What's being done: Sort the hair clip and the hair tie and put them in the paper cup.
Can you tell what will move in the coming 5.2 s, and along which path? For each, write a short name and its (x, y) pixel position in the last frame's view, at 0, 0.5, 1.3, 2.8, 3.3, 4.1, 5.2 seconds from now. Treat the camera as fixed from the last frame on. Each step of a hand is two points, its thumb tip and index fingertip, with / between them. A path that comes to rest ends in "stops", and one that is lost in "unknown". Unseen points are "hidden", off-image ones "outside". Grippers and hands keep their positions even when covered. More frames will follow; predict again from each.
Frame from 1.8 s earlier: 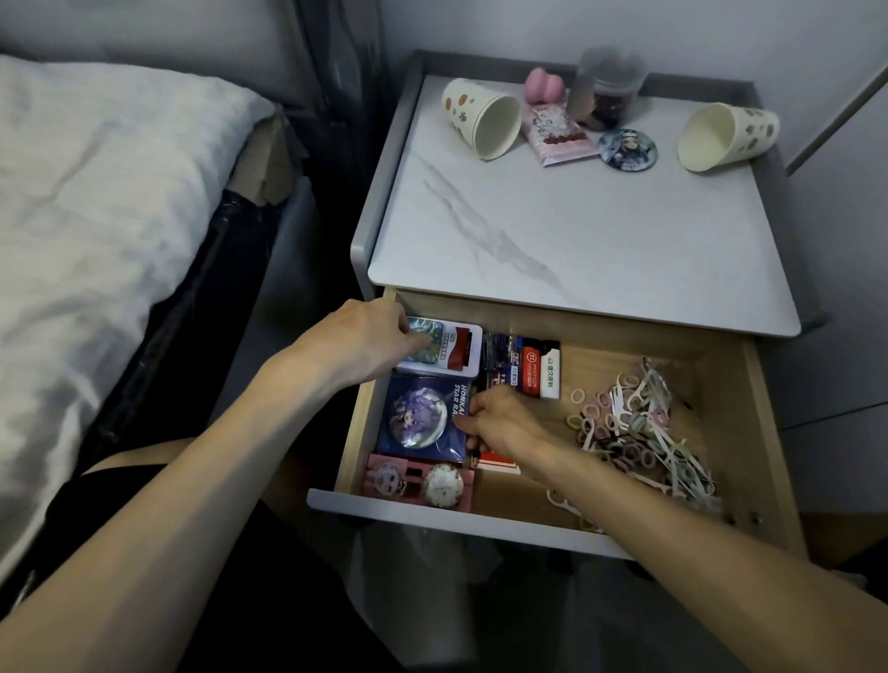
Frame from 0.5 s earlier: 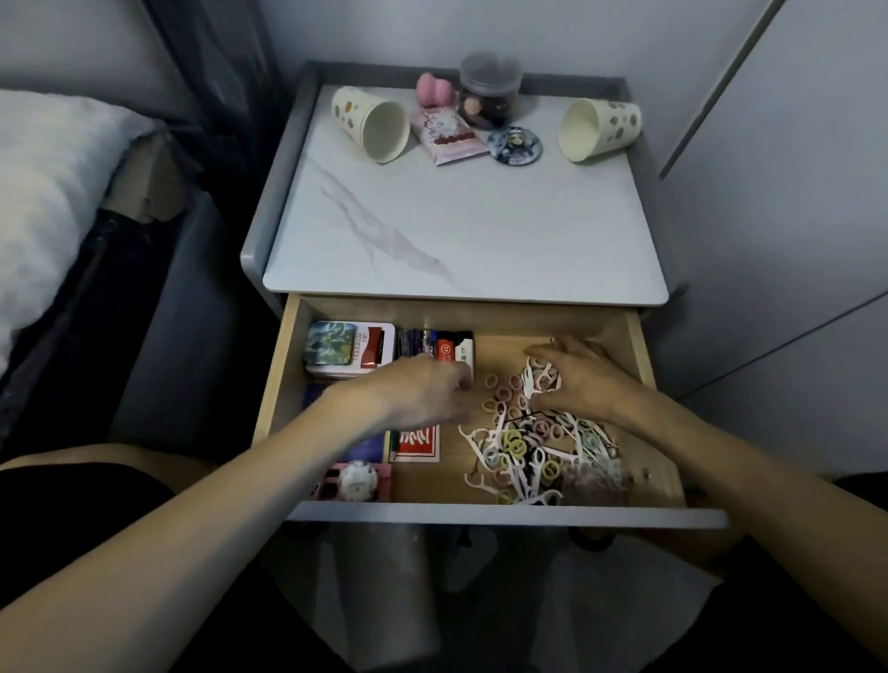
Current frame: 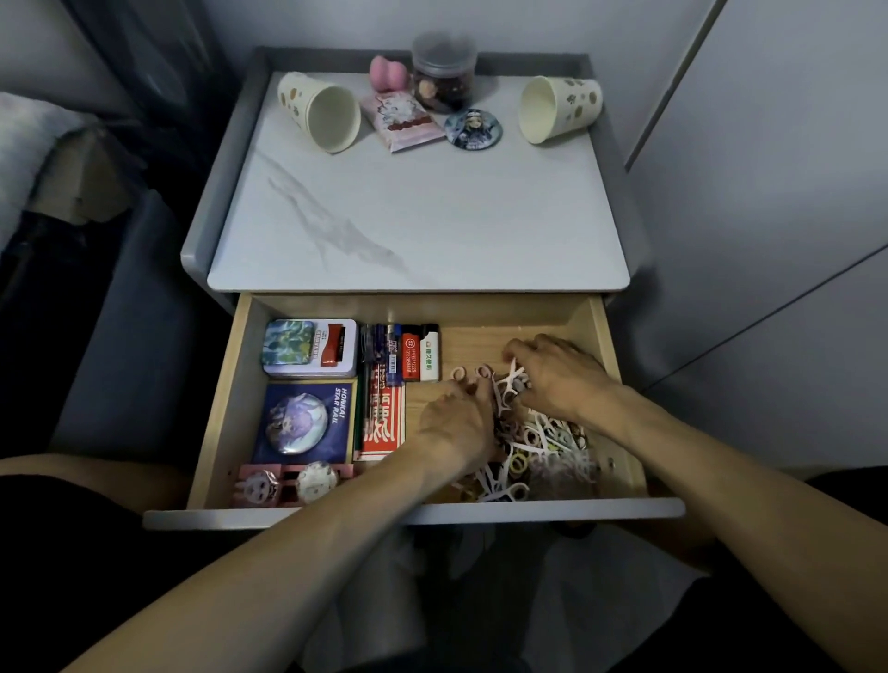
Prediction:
bunch of floss picks, yellow hair ties and bobby pins: (502, 430) (493, 430) (450, 360) (323, 195) (316, 188) stops
small bunch of floss picks and bobby pins: (515, 382) (504, 393) (524, 312) (395, 201) stops
tangle of floss picks, pink hair ties and bobby pins: hidden hidden (502, 442) (502, 442) (498, 438) (511, 428) (472, 418)
left hand: (497, 448)/(487, 386) (479, 437)/(487, 421) (456, 346)/(448, 353) (300, 218)/(307, 181) (449, 433)/(469, 376) (506, 455)/(485, 381) (473, 415)/(476, 404)
right hand: (520, 402)/(501, 356) (504, 390)/(499, 375) (502, 312)/(501, 300) (474, 225)/(455, 164) (537, 472)/(497, 386) (527, 462)/(515, 383) (533, 403)/(506, 371)

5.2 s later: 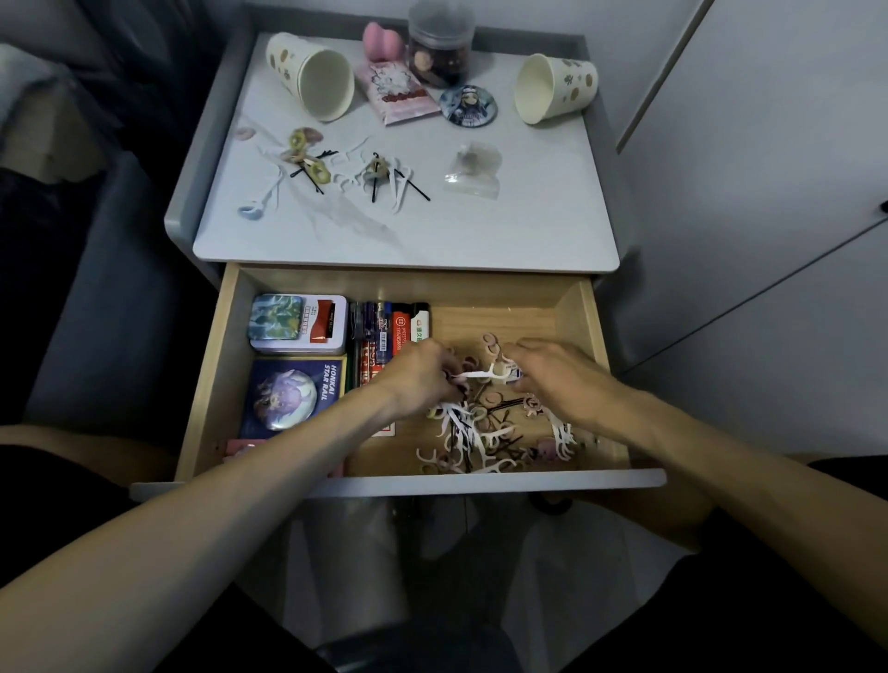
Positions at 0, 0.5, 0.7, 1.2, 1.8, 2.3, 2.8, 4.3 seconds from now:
tangle of floss picks, pink hair ties and bobby pins: (461, 395) (418, 279) (384, 200) (359, 176) (368, 181) (360, 178) (353, 176) (353, 176)
eraser in printed sleeve: hidden (491, 238) (464, 153) (442, 153) stops
crumpled clear plastic bag: hidden (529, 305) (493, 220) (484, 200) (522, 185) stops
bunch of white floss picks and black pins: hidden (475, 431) (475, 431) (475, 431) (475, 431) (475, 431) (475, 431) (487, 394)
left hand: (463, 392)/(466, 382) (434, 266)/(431, 264) (394, 195)/(394, 190) (342, 155)/(345, 127) (356, 172)/(360, 136) (401, 178)/(413, 144) (427, 293)/(437, 289) (457, 423)/(513, 402)
right hand: (521, 382)/(496, 350) (486, 257)/(491, 244) (455, 171)/(458, 161) (456, 157)/(447, 127) (540, 161)/(514, 114) (564, 158)/(548, 127) (509, 242)/(492, 225) (519, 409)/(484, 342)

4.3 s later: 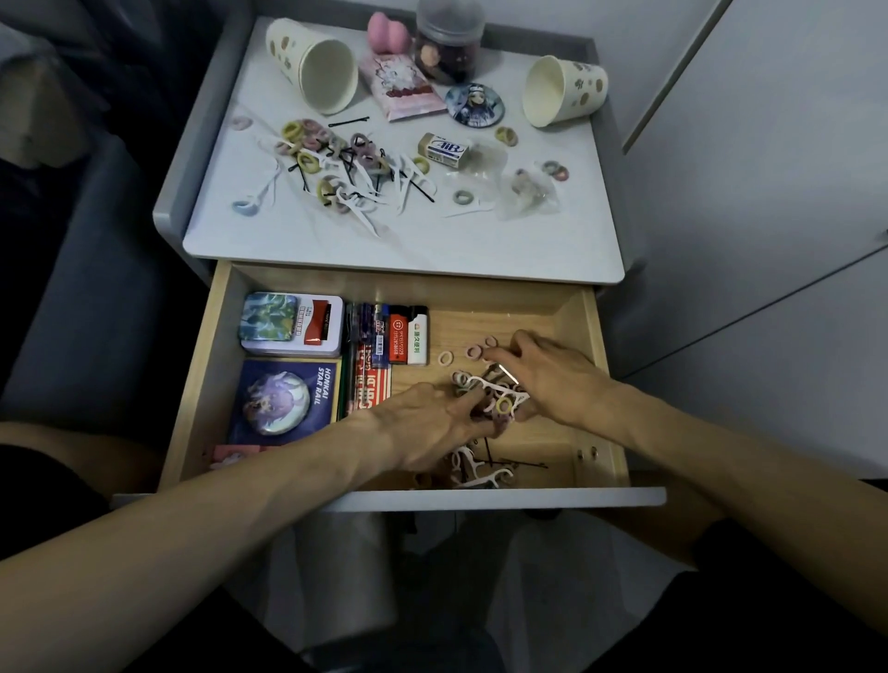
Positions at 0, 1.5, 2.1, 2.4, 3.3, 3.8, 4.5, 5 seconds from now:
bunch of white floss picks and black pins: (486, 402) (473, 398) (471, 411) (479, 369) (311, 157) (311, 154) (304, 161) (304, 161)
pink cartoon charm keychain: hidden (488, 386) (507, 381) (519, 333) (448, 180) (446, 208) stops
left hand: (454, 432)/(512, 412) (477, 415)/(483, 413) (463, 408)/(461, 420) (464, 371)/(460, 378) (293, 155)/(296, 164) (303, 148)/(290, 115) (425, 366)/(423, 346) (442, 461)/(450, 384)
right hand: (517, 418)/(483, 349) (507, 374)/(481, 356) (531, 367)/(508, 346) (546, 329)/(521, 308) (478, 148)/(467, 145) (484, 177)/(463, 148) (515, 375)/(517, 335) (464, 423)/(452, 338)

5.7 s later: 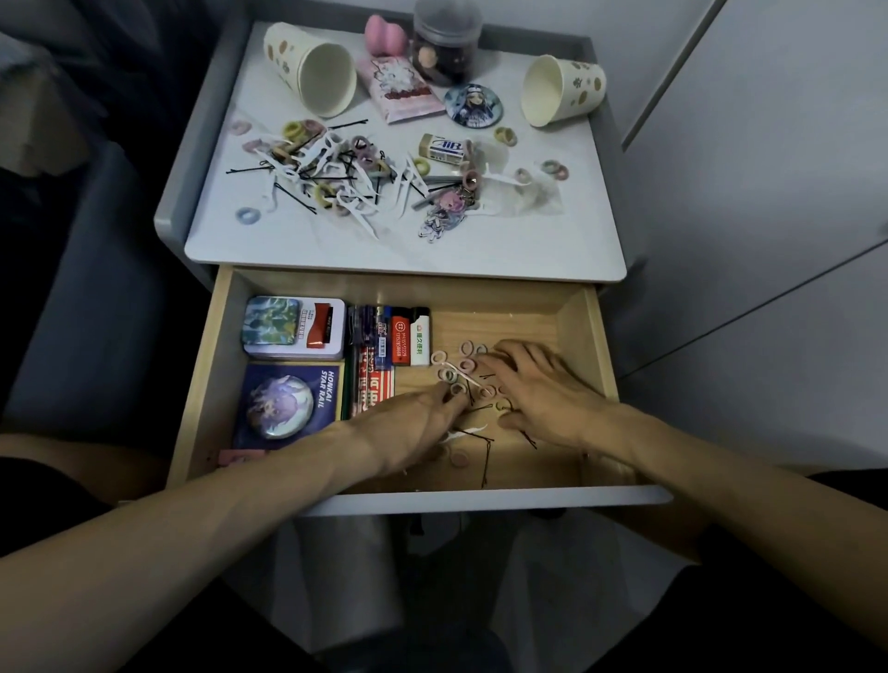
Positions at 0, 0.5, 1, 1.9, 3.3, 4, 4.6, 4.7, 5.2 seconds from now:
small bunch of hair ties, pins and floss picks: (461, 409) (450, 414) (468, 398) (481, 395) (439, 385) (436, 387) (433, 388) stops
left hand: (440, 431)/(477, 387) (427, 432)/(432, 424) (449, 421)/(471, 357) (458, 417)/(471, 380) (426, 398)/(418, 405) (420, 403)/(411, 408) (420, 408)/(412, 407) (418, 411)/(413, 407) (413, 409)/(402, 412)
right hand: (497, 425)/(480, 344) (524, 424)/(508, 363) (495, 474)/(477, 359) (500, 397)/(487, 367) (499, 404)/(504, 373) (461, 417)/(483, 368) (471, 408)/(449, 371) (479, 401)/(455, 374) (506, 388)/(482, 376)

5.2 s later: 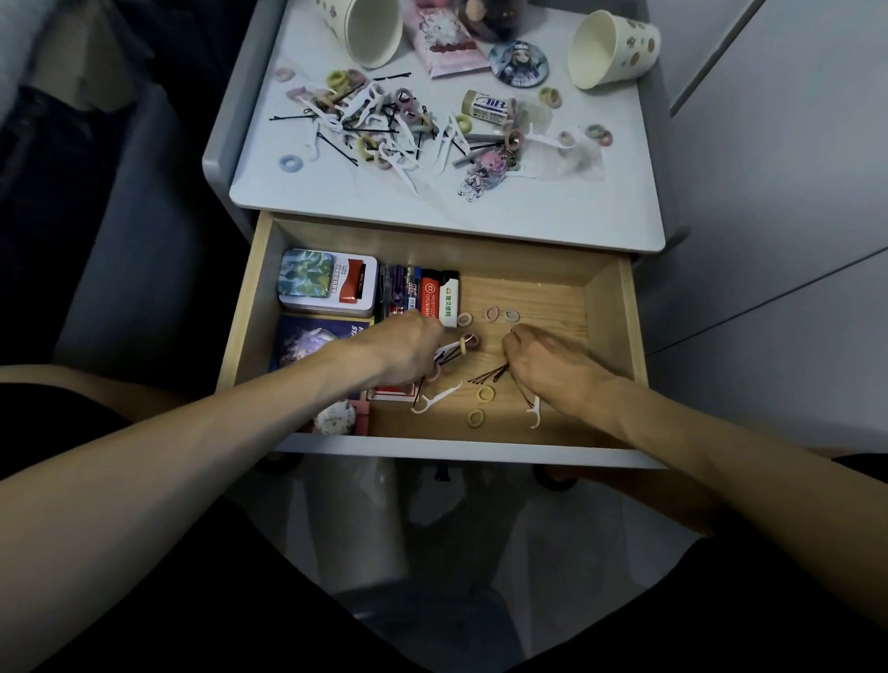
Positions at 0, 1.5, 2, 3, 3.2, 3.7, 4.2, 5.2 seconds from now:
small bunch of hair ties, pins and floss picks: (454, 348) (387, 138) (377, 148) stops
few black bobby pins: (499, 369) (531, 187) stops
floss pick with yellow hair tie and pins: hidden (464, 386) (468, 385) (481, 393) (483, 383) (506, 389) (511, 392) (482, 358)
floss picks with pink hair ties: hidden (542, 380) (530, 368) (514, 362) (527, 359) (524, 358) (515, 353) (506, 347)
left hand: (441, 367)/(431, 368) (351, 143)/(377, 87) (456, 382)/(448, 372) (467, 374)/(470, 378) (469, 363)/(474, 362) (486, 397)/(515, 376) (514, 398)/(524, 377) (471, 352)/(464, 353)
right hand: (532, 354)/(508, 342) (508, 256)/(500, 243) (531, 387)/(519, 348) (499, 335)/(489, 333) (518, 337)/(513, 333) (514, 387)/(516, 338) (523, 367)/(508, 341) (542, 351)/(522, 342)

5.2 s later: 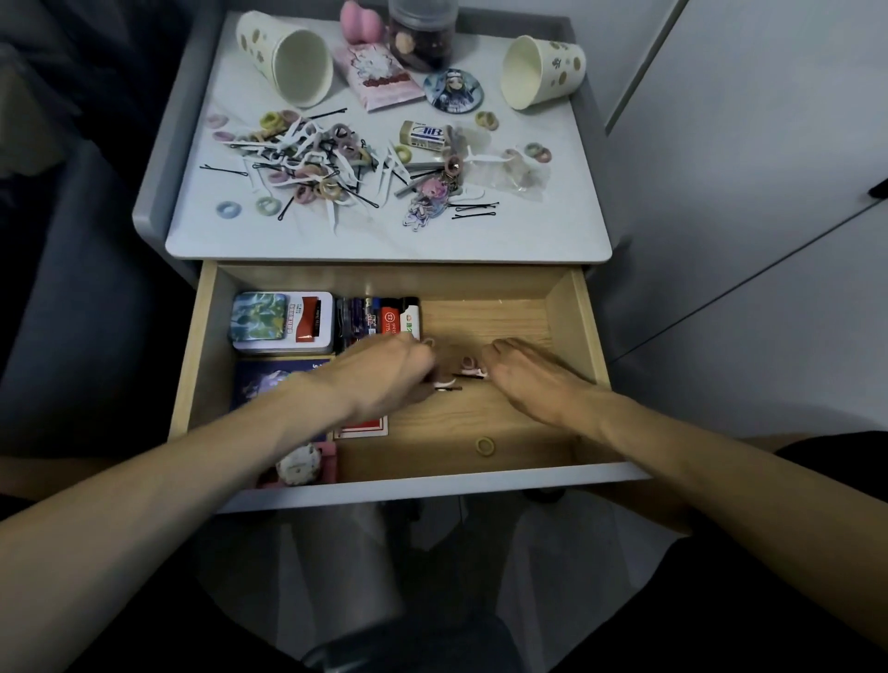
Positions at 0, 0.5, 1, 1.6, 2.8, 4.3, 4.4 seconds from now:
floss pick with yellow hair tie and pins: (444, 384) (376, 208) (288, 171) (268, 198) (268, 198) hidden hidden
floss picks with pink hair ties: (470, 369) (475, 256) (492, 178) (497, 186) stops
pair of pale pink hair ties: (431, 354) (431, 354) (431, 354) hidden (424, 367) (338, 147) (353, 145)
black bobby pin: hidden (471, 376) (471, 376) (468, 372) (476, 415) hidden hidden
yellow hair tie: (486, 447) (486, 447) (486, 447) (486, 447) (486, 447) (541, 166) (540, 164)
left hand: (433, 380)/(426, 381) (374, 222)/(371, 224) (283, 179)/(280, 169) (430, 331)/(447, 309) (420, 360)/(411, 363) (341, 151)/(346, 152) (351, 153)/(355, 153)
right hand: (507, 369)/(487, 361) (472, 261)/(475, 265) (491, 181)/(493, 161) (467, 387)/(462, 348) (482, 419)/(482, 417) (551, 165)/(554, 175) (553, 154)/(557, 161)

